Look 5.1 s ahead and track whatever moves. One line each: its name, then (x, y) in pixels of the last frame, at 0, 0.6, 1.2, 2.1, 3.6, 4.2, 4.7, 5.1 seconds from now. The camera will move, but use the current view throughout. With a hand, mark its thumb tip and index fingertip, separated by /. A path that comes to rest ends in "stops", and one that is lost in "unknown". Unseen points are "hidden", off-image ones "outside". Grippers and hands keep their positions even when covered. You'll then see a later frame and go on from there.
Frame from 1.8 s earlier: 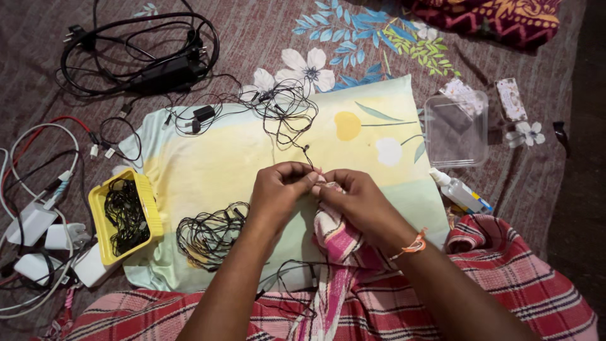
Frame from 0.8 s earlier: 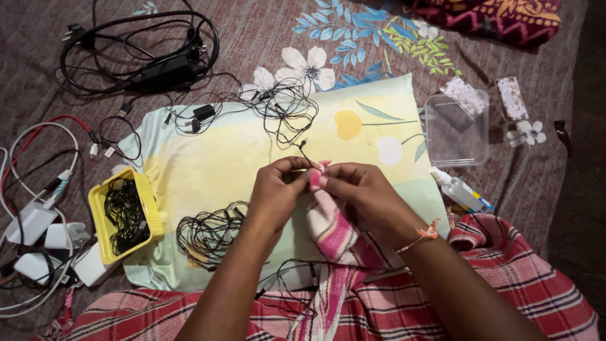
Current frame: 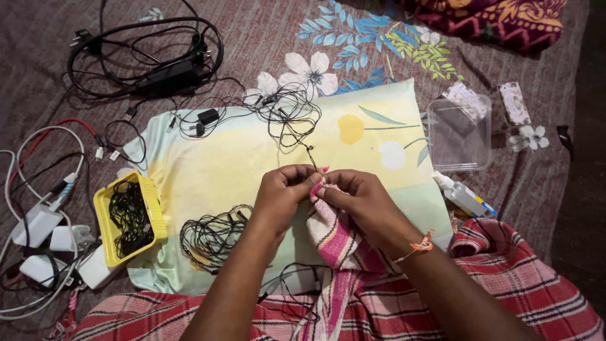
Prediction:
left hand: (317, 176)/(320, 174) (317, 177)/(320, 176) (310, 170)/(310, 169) (316, 176)/(316, 175) (314, 171)/(314, 172) (314, 170)/(312, 169) (319, 178)/(312, 156) (312, 172)/(295, 154)
right hand: (322, 190)/(314, 189) (320, 191)/(316, 194) (314, 209)/(316, 218) (318, 197)/(315, 201) (313, 200)/(312, 203) (314, 202)/(313, 206) (321, 201)/(319, 207) (317, 209)/(316, 212)

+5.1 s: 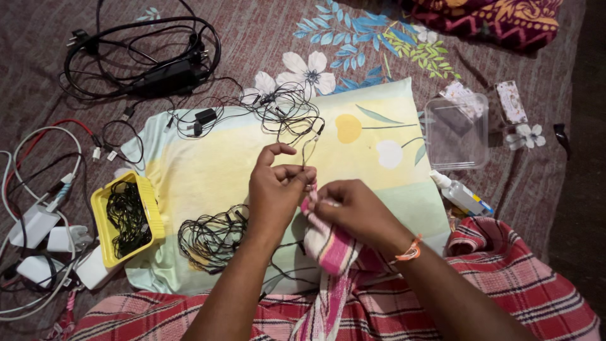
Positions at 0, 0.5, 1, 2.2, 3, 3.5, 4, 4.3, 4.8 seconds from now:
pink and white striped cloth: (336, 253) (335, 254) (334, 258) (333, 257) (334, 258) (332, 255) (332, 249) (331, 254) (339, 239)
left hand: (311, 171)/(294, 153) (313, 171)/(296, 149) (314, 174)/(300, 148) (312, 172)/(310, 170) (317, 178)/(316, 179) (316, 175)/(314, 176) (315, 173)/(313, 174) (316, 172)/(313, 173) (327, 184)/(326, 167)
right hand: (316, 208)/(315, 211) (314, 204)/(315, 211) (312, 211)/(317, 218) (313, 205)/(321, 214) (315, 207)/(325, 216) (314, 205)/(318, 214) (316, 191)/(318, 198) (315, 203)/(320, 213) (339, 170)/(334, 171)

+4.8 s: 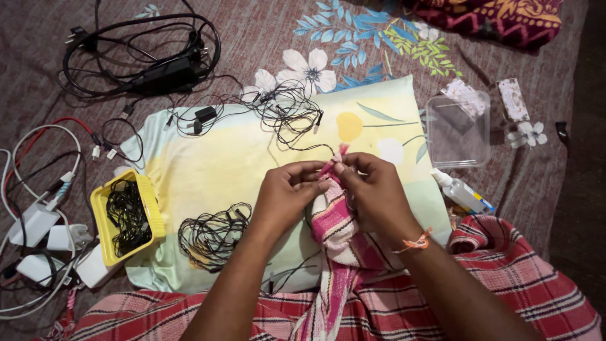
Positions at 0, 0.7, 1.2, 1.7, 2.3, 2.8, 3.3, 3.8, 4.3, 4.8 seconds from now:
left hand: (328, 184)/(327, 167) (300, 165)/(310, 163) (317, 176)/(320, 172) (314, 174)/(317, 168) (318, 178)/(323, 171) (319, 180)/(323, 175) (315, 183)/(324, 174) (315, 179)/(322, 172) (313, 169)/(316, 166) (322, 176)/(326, 166)
right hand: (339, 170)/(335, 171) (367, 150)/(358, 148) (326, 180)/(324, 181) (329, 173)/(327, 180) (332, 179)/(328, 183) (323, 189)/(319, 195) (327, 185)/(329, 191) (325, 183)/(323, 180) (342, 166)/(335, 164) (334, 181)/(328, 168)

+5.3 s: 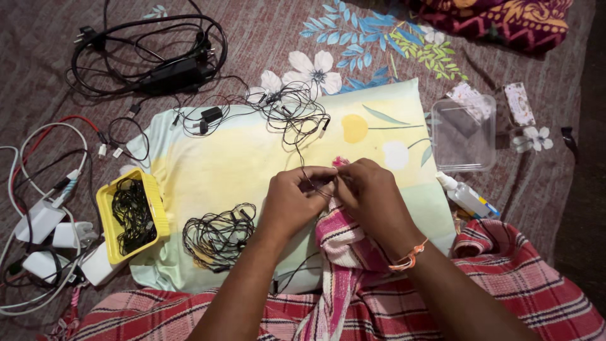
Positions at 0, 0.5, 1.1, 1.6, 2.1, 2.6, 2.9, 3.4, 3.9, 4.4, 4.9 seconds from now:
left hand: (334, 186)/(338, 173) (316, 168)/(318, 166) (323, 176)/(325, 174) (320, 178)/(318, 178) (320, 176)/(320, 175) (310, 174)/(314, 172) (317, 177)/(320, 177) (308, 171)/(309, 170) (314, 176)/(316, 175) (316, 166)/(305, 147) (324, 175)/(326, 171)
right hand: (339, 183)/(341, 172) (341, 172)/(341, 166) (332, 182)/(337, 176) (330, 188)/(337, 181) (328, 188)/(333, 183) (326, 194)/(329, 192) (326, 189)/(331, 186) (322, 194)/(330, 194) (325, 188)/(334, 187) (326, 186)/(331, 192) (330, 183)/(330, 189)

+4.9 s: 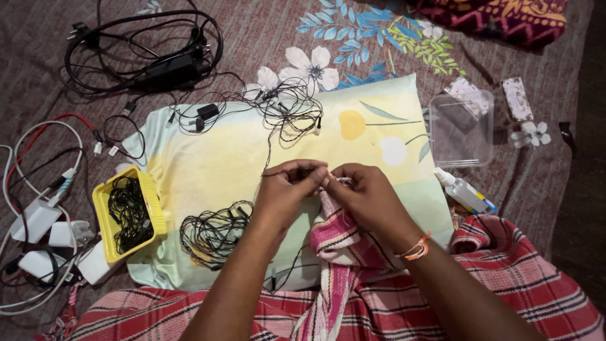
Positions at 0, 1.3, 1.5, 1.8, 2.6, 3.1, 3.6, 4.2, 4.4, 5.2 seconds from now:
left hand: (321, 173)/(324, 169) (323, 181)/(321, 177) (317, 174)/(316, 170) (317, 174)/(317, 171) (315, 171)/(313, 168) (319, 171)/(317, 171) (322, 173)/(318, 174) (314, 170)/(309, 169) stops
right hand: (327, 181)/(328, 187) (323, 192)/(326, 187) (318, 205)/(326, 208) (319, 197)/(322, 196) (319, 201)/(325, 203) (325, 186)/(327, 178) (321, 188)/(324, 178) (317, 195)/(317, 193) (320, 188)/(323, 187) (315, 194)/(318, 202)

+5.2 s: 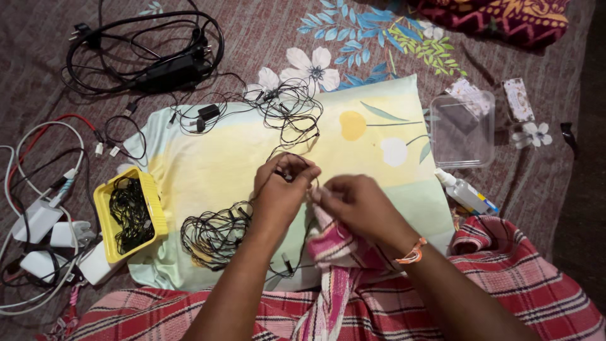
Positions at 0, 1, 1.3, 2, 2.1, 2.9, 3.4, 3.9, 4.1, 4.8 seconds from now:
pink and white striped cloth: (335, 253) (335, 254) (335, 251) (335, 254) (335, 254) (334, 252) (334, 249) (336, 254) (336, 252) (338, 241)
right hand: (314, 193)/(318, 201) (313, 201)/(323, 209) (314, 192)/(319, 199) (316, 202)/(324, 209) (314, 204)/(321, 211) (313, 197)/(321, 202) (319, 190)/(323, 192) (314, 202)/(322, 207) (314, 198)/(321, 201) (332, 177)/(334, 173)

